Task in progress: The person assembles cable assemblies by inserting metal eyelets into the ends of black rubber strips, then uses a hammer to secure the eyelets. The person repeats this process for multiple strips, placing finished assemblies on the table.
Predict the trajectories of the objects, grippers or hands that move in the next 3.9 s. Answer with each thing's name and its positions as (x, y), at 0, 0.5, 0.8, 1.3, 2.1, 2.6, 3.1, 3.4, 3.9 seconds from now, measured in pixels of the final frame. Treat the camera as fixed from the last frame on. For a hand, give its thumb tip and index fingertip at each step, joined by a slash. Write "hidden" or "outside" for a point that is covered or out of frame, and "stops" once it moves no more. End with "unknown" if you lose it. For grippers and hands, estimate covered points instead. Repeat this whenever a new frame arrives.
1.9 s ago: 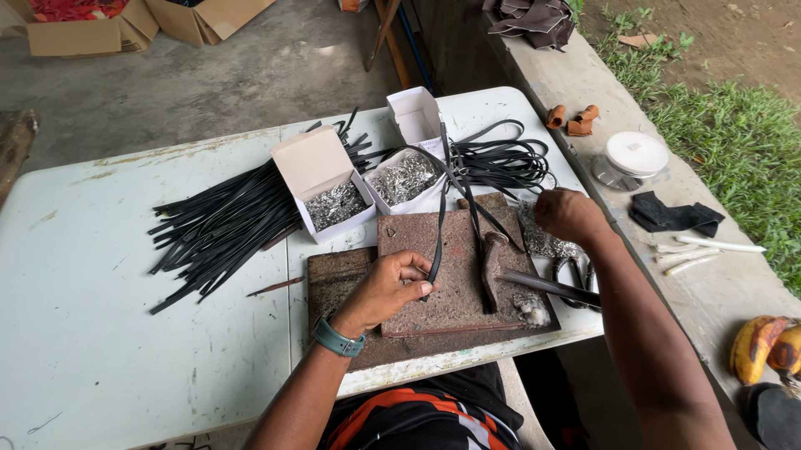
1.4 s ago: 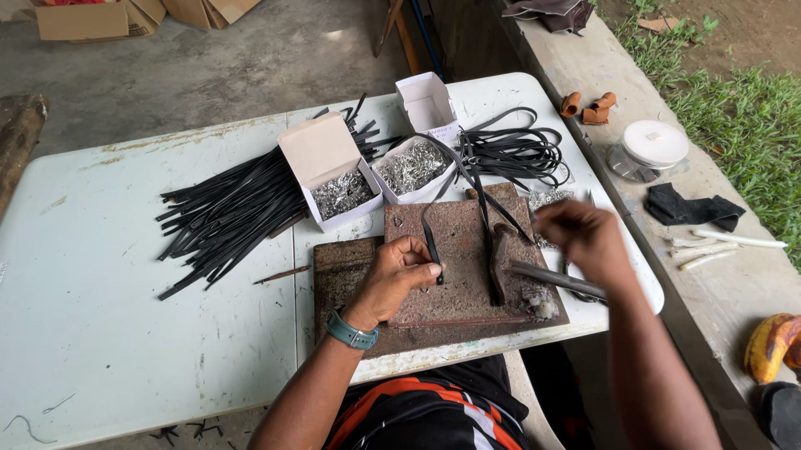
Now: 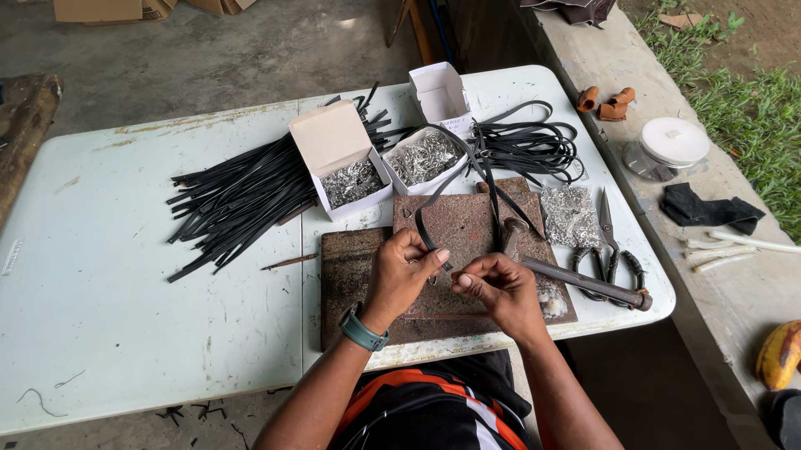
black rubber strip: (421, 210) (435, 203) (432, 214) (505, 193) (454, 177) (463, 178) (503, 217) (511, 223) (527, 214)
small metal ring: hidden hidden (433, 284) (433, 284) hidden hidden hidden hidden (448, 256)
left hand: (444, 253)/(432, 253) (458, 262)/(441, 265) (431, 251)/(435, 234) (460, 148)/(472, 136) (460, 255)/(463, 253) (450, 263)/(451, 264) (421, 274)/(428, 270) (427, 290)/(427, 289) (439, 261)/(444, 260)
right hand: (463, 280)/(466, 276) (454, 276)/(461, 266) (458, 279)/(457, 273) (538, 279)/(540, 270) (468, 247)/(467, 242) (459, 259)/(459, 255) (476, 265)/(478, 259) (477, 264)/(479, 257) (479, 250)/(483, 245)

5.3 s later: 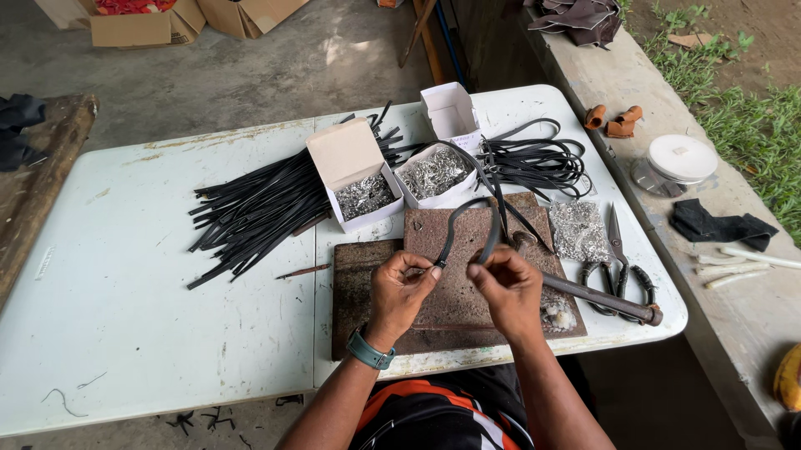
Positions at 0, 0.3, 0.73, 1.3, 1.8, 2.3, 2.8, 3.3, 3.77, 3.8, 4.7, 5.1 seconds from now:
black rubber strip: (478, 201) (453, 204) (473, 210) (515, 225) (519, 201) (473, 263) (508, 218) (501, 236) (508, 222) (526, 248) (529, 246) (521, 245)
small metal ring: (439, 265) (447, 272) (452, 280) (453, 304) (455, 307) (447, 354) (422, 317) (423, 323) (434, 324) (434, 322) (440, 314) (443, 315)
left hand: (438, 271)/(432, 267) (443, 280)/(440, 272) (448, 288)/(446, 278) (453, 307)/(450, 275) (456, 315)/(459, 300) (450, 360)/(451, 347) (428, 319)/(430, 305) (428, 324)/(436, 309) (437, 328)/(445, 312) (436, 327)/(442, 313) (438, 319)/(435, 314) (441, 320)/(435, 311)
right hand: (464, 270)/(467, 266) (456, 286)/(460, 279) (460, 288)/(464, 282) (465, 310)/(480, 295) (464, 310)/(478, 300) (457, 349)/(476, 324) (437, 324)/(444, 311) (438, 327)/(449, 319) (446, 331)/(451, 321) (446, 331)/(452, 322) (450, 323)/(457, 313) (454, 322)/(473, 311)

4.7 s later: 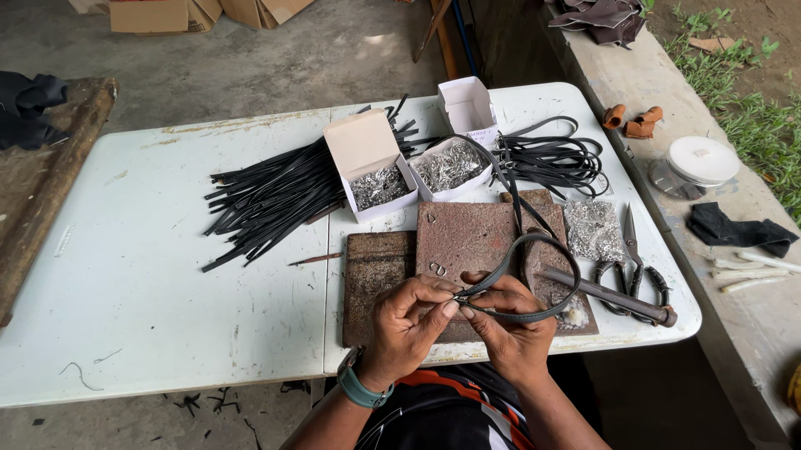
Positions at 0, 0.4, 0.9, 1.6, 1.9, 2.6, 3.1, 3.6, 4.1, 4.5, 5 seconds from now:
black rubber strip: (548, 239) (540, 237) (548, 227) (433, 238) (400, 207) (440, 236) (448, 236) (444, 238) (444, 237) (441, 234) (451, 235)
thin rusty awl: (315, 259) (315, 259) (315, 259) (315, 259) (315, 259) (315, 259) (315, 259) (315, 259) (315, 259) (315, 259) (331, 250)
left hand: (452, 307)/(450, 302) (455, 309)/(450, 299) (457, 296)/(455, 284) (370, 286)/(375, 285) (373, 303)/(379, 292) (373, 305)/(380, 289) (368, 309)/(380, 290) (372, 304)/(373, 285) (369, 304)/(375, 285) (368, 308)/(374, 290) (329, 254)/(337, 247)
right hand: (464, 312)/(472, 303) (468, 312)/(487, 302) (464, 296)/(483, 277) (471, 219)/(470, 204) (391, 174)/(396, 178) (388, 178)/(384, 173) (382, 283)/(372, 266) (387, 277)/(380, 260) (386, 276)/(382, 261) (382, 281)/(381, 265) (392, 278)/(388, 266)

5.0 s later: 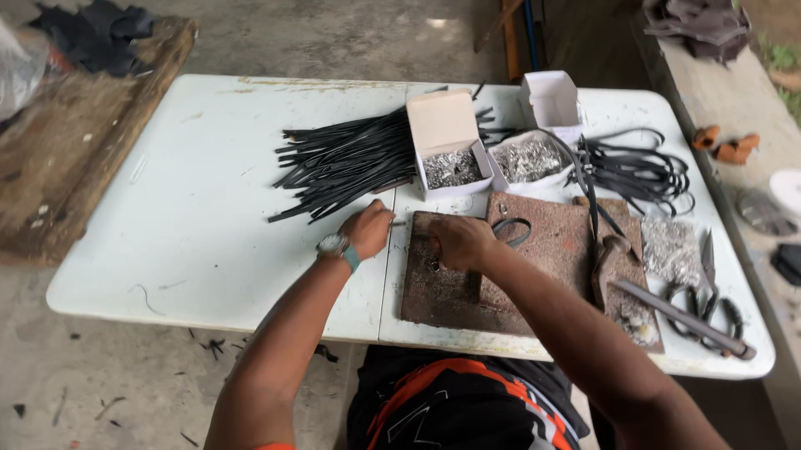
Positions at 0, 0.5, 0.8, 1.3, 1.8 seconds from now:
black rubber strip: (513, 228) (499, 230) (500, 229) (499, 242) (499, 234)
left hand: (383, 228)/(391, 223) (379, 182)/(378, 182) (368, 178)/(371, 171) (384, 174)/(385, 174) (378, 178)/(381, 177)
right hand: (446, 262)/(442, 249) (443, 281)/(436, 258) (450, 292)/(444, 267) (445, 300)/(438, 268) (449, 298)/(442, 265)

